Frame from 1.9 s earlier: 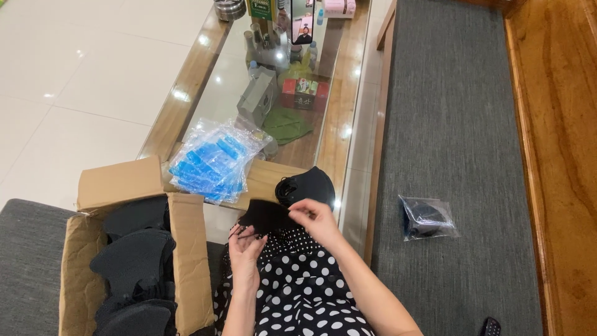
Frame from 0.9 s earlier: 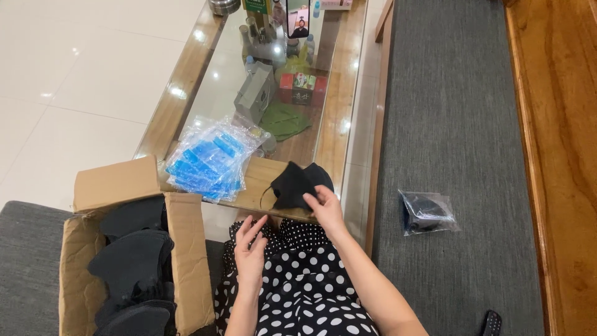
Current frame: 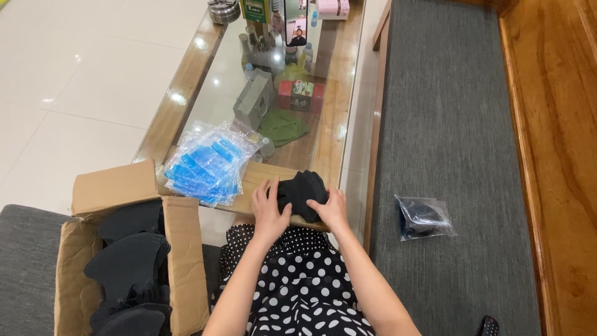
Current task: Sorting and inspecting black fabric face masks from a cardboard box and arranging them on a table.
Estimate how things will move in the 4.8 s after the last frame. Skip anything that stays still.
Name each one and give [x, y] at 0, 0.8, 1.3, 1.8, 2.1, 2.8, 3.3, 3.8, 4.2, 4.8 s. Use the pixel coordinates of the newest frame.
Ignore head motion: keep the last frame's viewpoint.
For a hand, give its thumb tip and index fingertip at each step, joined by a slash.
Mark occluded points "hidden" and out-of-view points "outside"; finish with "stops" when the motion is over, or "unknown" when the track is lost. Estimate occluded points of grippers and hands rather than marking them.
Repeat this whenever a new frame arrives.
stack of black face masks: [304, 197] [301, 197] [300, 199] [301, 201] [301, 204] [294, 198] [281, 213] [284, 204] [305, 198] [335, 187]
clear plastic bag: hidden hidden hidden hidden hidden hidden hidden hidden [218, 156] [285, 186]
left hand: [289, 205]/[278, 176] [296, 213]/[298, 181] [283, 212]/[304, 187] [287, 215]/[303, 189] [287, 216]/[303, 189] [295, 205]/[270, 182] [283, 209]/[278, 205] [284, 193]/[277, 195] [235, 172]/[231, 161] [289, 219]/[287, 199]
right hand: [309, 203]/[323, 191] [306, 210]/[307, 188] [309, 213]/[306, 195] [312, 213]/[310, 196] [309, 212]/[309, 196] [307, 208]/[309, 196] [293, 218]/[297, 204] [299, 206]/[302, 195] [315, 203]/[317, 197] [340, 192]/[345, 186]

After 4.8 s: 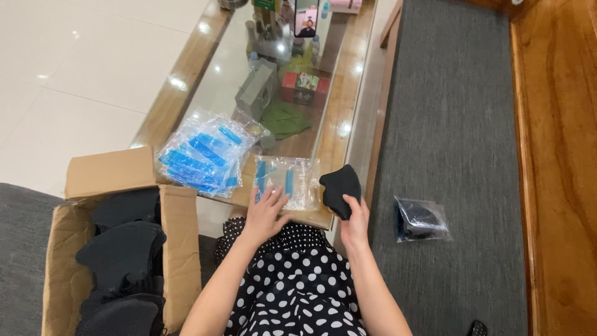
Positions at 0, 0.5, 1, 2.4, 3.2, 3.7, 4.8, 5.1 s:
stack of black face masks: [341, 190] [321, 198] [319, 204] [310, 207] [270, 200] [308, 205] [412, 233] [429, 242]
clear plastic bag: [286, 183] [281, 185] [293, 173] [305, 200] [281, 196] [306, 202] [418, 235] [436, 244]
left hand: [289, 217]/[287, 197] [297, 198]/[295, 198] [298, 202]/[299, 200] [274, 201]/[273, 190] [268, 204]/[268, 201] [291, 217]/[270, 185] [261, 231]/[261, 224] [268, 232]/[268, 226]
right hand: [343, 193]/[348, 187] [322, 201]/[328, 196] [318, 205]/[323, 198] [323, 213]/[321, 193] [317, 207]/[349, 177] [305, 223]/[317, 196] [407, 238]/[415, 237] [429, 248]/[442, 248]

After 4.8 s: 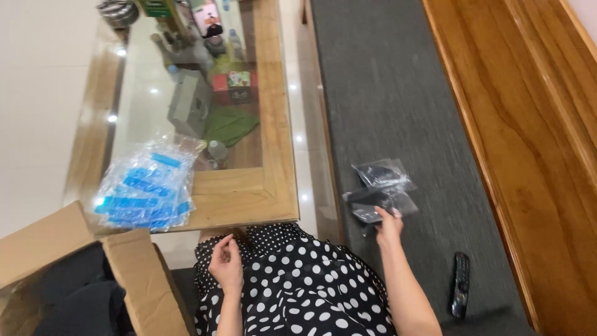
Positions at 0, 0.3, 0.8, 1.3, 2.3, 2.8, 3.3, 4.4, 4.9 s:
stack of black face masks: [375, 203] [394, 207] [407, 233] stops
clear plastic bag: [380, 203] [401, 208] [407, 233] stops
stack of black face masks: outside outside outside outside outside outside [163, 295] [267, 208] [267, 210]
left hand: [233, 243]/[232, 236] [240, 241]/[239, 235] [233, 247]/[233, 240] [227, 288]/[227, 267] outside outside [175, 306]/[140, 303] [257, 227]/[260, 193] [250, 233]/[260, 196]
right hand: [379, 209]/[386, 205] [402, 212]/[414, 209] [413, 223]/[444, 226] [266, 194]/[268, 175] [258, 203]/[262, 181] [257, 202]/[263, 180] [263, 202]/[265, 185] [276, 214]/[267, 196] [277, 215]/[270, 201]

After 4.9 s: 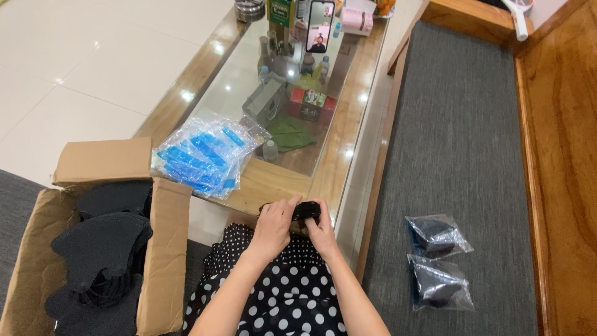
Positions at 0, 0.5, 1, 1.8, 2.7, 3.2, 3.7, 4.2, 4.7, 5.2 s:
stack of black face masks: [298, 211] [308, 190] [272, 218] [265, 219] [250, 225] stops
black face mask: hidden hidden hidden [272, 215] [312, 194] [313, 192] [311, 195] stops
black face mask: hidden hidden hidden hidden hidden hidden hidden [246, 232] [250, 231] [269, 220]
left hand: [277, 225]/[299, 194] [297, 241]/[289, 227] [276, 230]/[274, 220] [274, 232]/[271, 221] [257, 236]/[250, 223] stops
right hand: [305, 218]/[303, 203] [311, 206]/[312, 195] [285, 233]/[300, 206] [287, 231]/[289, 225] [326, 201]/[328, 199] [317, 208]/[323, 197] [314, 212]/[321, 199] [261, 218]/[263, 202] [264, 227]/[268, 220] [293, 219]/[295, 213]

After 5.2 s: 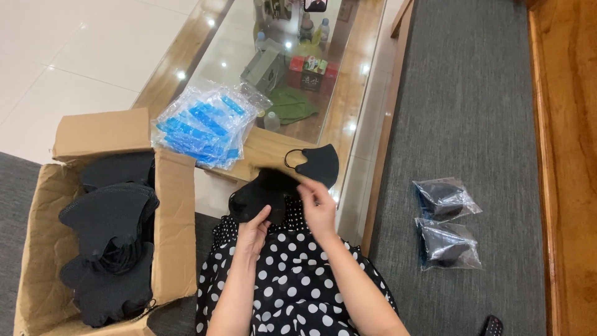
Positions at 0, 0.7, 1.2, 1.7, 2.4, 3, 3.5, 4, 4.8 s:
black face mask: [277, 182] [316, 165] [314, 167] [315, 167] [320, 164] [320, 164] [320, 164] hidden hidden
black face mask: hidden hidden hidden hidden [264, 191] [263, 191] [300, 165] [318, 165] [317, 164]
right hand: [300, 188]/[301, 182] [328, 178]/[336, 170] [326, 179]/[330, 171] [327, 179]/[331, 170] [274, 182]/[276, 166] [278, 198]/[280, 190] [313, 177]/[318, 174] [329, 173]/[338, 166] [322, 178]/[328, 169]

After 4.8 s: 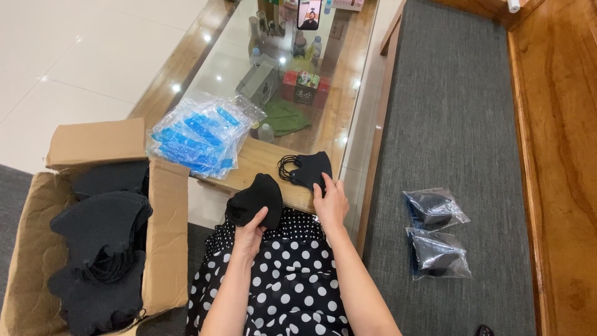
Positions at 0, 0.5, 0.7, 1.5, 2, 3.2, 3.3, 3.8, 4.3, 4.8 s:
black face mask: hidden [256, 199] [256, 201] [271, 184] [313, 169] stops
right hand: [317, 184]/[323, 176] [269, 188]/[269, 175] [266, 191]/[263, 184] [290, 190]/[293, 185] [327, 180]/[331, 175] [327, 182]/[327, 170] [315, 186]/[313, 174] [274, 190]/[272, 177] [269, 205]/[269, 198] [284, 197]/[280, 191]

